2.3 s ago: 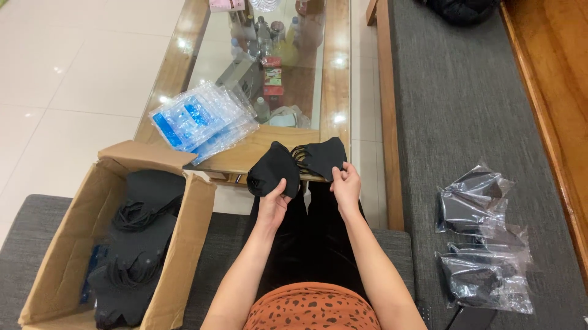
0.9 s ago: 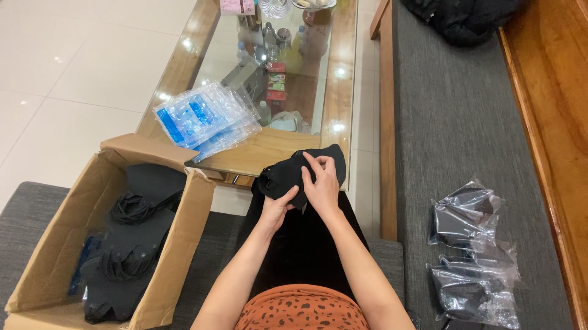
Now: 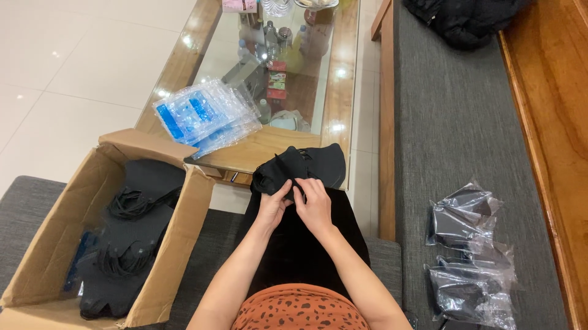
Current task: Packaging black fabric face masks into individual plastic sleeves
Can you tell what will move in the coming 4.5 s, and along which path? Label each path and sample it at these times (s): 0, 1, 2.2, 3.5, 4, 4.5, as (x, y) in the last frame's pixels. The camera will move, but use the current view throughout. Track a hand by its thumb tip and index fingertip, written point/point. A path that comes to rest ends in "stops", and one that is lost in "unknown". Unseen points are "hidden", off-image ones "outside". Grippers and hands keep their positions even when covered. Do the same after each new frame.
black face mask: (291, 168) (324, 162) (326, 162) (326, 162) hidden hidden
black face mask: hidden hidden hidden (288, 169) (320, 156) (323, 162)
right hand: (296, 186)/(295, 180) (337, 173)/(343, 167) (299, 184)/(310, 164) (299, 185)/(298, 180) (329, 172)/(331, 169) (338, 175)/(345, 167)

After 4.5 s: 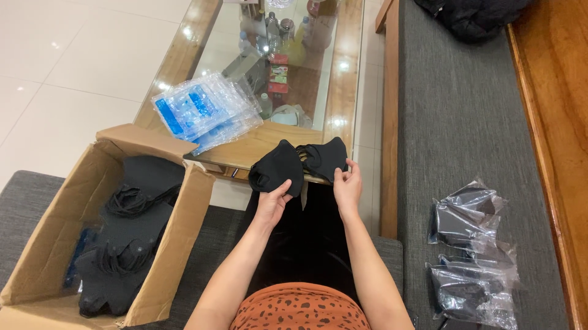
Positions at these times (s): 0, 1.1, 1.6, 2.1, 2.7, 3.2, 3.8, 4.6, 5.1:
stack of black face masks: (277, 170) (287, 176) (287, 180) (275, 178) (273, 173) (274, 170) (277, 171) (284, 178) (283, 181)
black face mask: hidden hidden hidden (289, 168) (309, 162) (324, 158) stops
left hand: (289, 180)/(281, 167) (301, 186)/(288, 171) (309, 188)/(294, 174) (299, 183)/(287, 172) (290, 181)/(281, 169) (284, 178)/(279, 169) (287, 179)/(279, 167) (300, 186)/(289, 171) (305, 191)/(293, 177)
right hand: (340, 170)/(347, 162) (308, 168)/(312, 151) (307, 168)/(304, 161) (299, 181)/(301, 174) (324, 171)/(324, 168) (339, 168)/(346, 161) (336, 169)/(342, 159) (303, 171)/(311, 149) (303, 169)/(301, 166)

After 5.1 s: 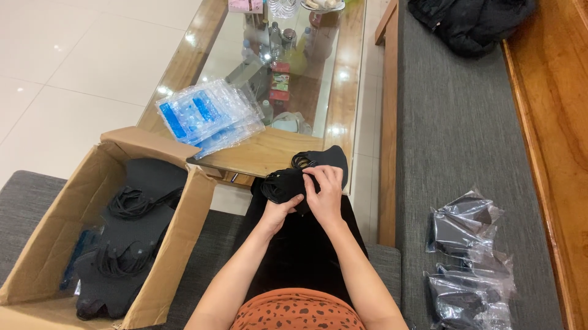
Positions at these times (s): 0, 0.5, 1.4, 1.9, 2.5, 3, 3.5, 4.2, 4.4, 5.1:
stack of black face masks: (285, 186) (273, 183) (278, 173) (282, 176) (287, 179) (289, 184) (279, 184) (274, 176) (274, 174) (283, 181)
black face mask: hidden (291, 171) (331, 163) (334, 165) (346, 169) (346, 169) (346, 169) (346, 169) hidden hidden
black face mask: hidden hidden hidden hidden hidden hidden (293, 179) (313, 162) (327, 163) (331, 167)
left hand: (306, 196)/(294, 182) (295, 187)/(284, 175) (288, 184)/(284, 176) (291, 186)/(285, 174) (297, 189)/(288, 176) (304, 193)/(291, 177) (302, 191)/(288, 177) (285, 183)/(285, 178) (280, 182)/(282, 179) (291, 189)/(289, 180)
right hand: (305, 175)/(303, 171) (300, 186)/(300, 181) (341, 173)/(344, 170) (339, 175)/(350, 166) (301, 193)/(315, 174) (306, 183)/(314, 160) (304, 185)/(306, 182) (328, 175)/(328, 172) (338, 174)/(338, 172) (342, 179)/(348, 171)

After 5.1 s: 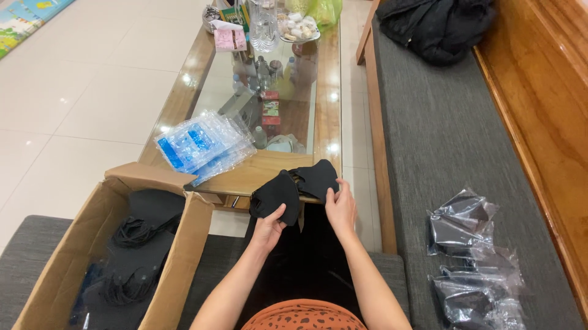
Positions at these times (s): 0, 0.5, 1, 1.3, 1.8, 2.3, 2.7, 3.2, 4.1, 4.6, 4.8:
stack of black face masks: (276, 198) (284, 203) (284, 207) (273, 203) (272, 199) (276, 197) (282, 195) (285, 199) (274, 201) (275, 202) (273, 193)
black face mask: hidden hidden hidden (283, 195) (303, 173) (317, 171) (316, 173) (320, 167) stops
black face mask: hidden hidden hidden hidden hidden hidden hidden hidden (283, 193) (286, 192) (308, 175)
left hand: (284, 205)/(281, 197) (293, 207)/(284, 195) (300, 211)/(286, 200) (292, 203)/(280, 194) (283, 203)/(277, 194) (282, 205)/(277, 193) (288, 202)/(281, 190) (295, 205)/(284, 192) (291, 204)/(284, 194) (291, 205)/(284, 193) (281, 201)/(277, 192)
right hand: (331, 189)/(335, 182) (300, 198)/(307, 178) (300, 196)/(301, 193) (298, 206)/(298, 202) (320, 188)/(321, 185) (331, 184)/(334, 180) (327, 187)/(334, 177) (300, 196)/(309, 178) (294, 199)/(294, 192) (301, 197)/(301, 193) (319, 190)/(318, 187)

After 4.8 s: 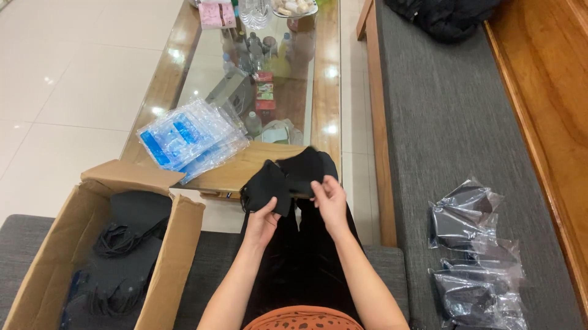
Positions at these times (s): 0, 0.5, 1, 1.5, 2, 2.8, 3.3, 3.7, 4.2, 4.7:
stack of black face masks: (266, 189) (267, 190) (270, 190) (276, 194) (277, 202) (268, 196) (261, 189) (266, 190) stops
black face mask: (303, 171) (313, 171) (313, 171) (316, 170) (316, 170) (316, 170) hidden hidden hidden hidden
black face mask: hidden hidden hidden hidden hidden (273, 189) (307, 172) stops
left hand: (275, 197)/(271, 187) (274, 199)/(270, 187) (277, 198)/(272, 188) (284, 202)/(277, 188) (294, 210)/(283, 195) (285, 202)/(277, 190) (271, 200)/(266, 193) (275, 199)/(268, 188) stops
right hand: (315, 185)/(315, 182) (325, 181)/(332, 172) (324, 182)/(331, 171) (294, 196)/(300, 177) (297, 189)/(294, 181) (295, 195)/(293, 190) (324, 184)/(327, 179) (327, 182)/(332, 175) (327, 182)/(330, 174) (324, 180)/(325, 174)

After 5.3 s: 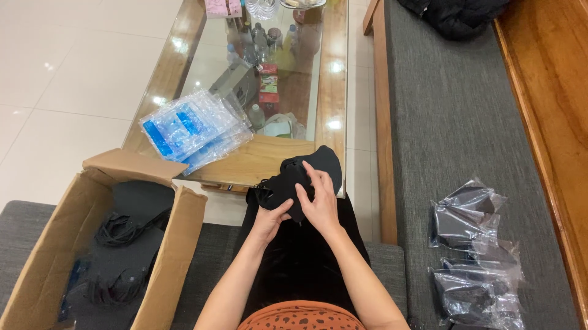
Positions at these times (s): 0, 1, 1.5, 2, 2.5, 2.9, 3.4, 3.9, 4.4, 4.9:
stack of black face masks: (282, 191) (269, 190) (266, 182) (272, 184) (276, 188) (283, 193) (286, 191) (288, 195) (280, 202) (280, 201)
black face mask: hidden (285, 180) (318, 160) (317, 167) (317, 166) (324, 158) stops
left hand: (292, 201)/(281, 186) (286, 196)/(279, 185) (273, 192)/(272, 186) (279, 193)/(276, 184) (285, 194)/(278, 182) (289, 197)/(286, 184) (293, 200)/(295, 195) (300, 209)/(295, 192) (295, 204)/(288, 197) (298, 213)/(288, 202)
right hand: (299, 187)/(304, 165) (292, 195)/(292, 190) (328, 176)/(327, 173) (329, 177)/(338, 168) (328, 176)/(335, 169) (328, 172)/(335, 162) (300, 185)/(306, 163) (308, 172)/(304, 160) (308, 193)/(307, 183) (313, 201)/(311, 199)

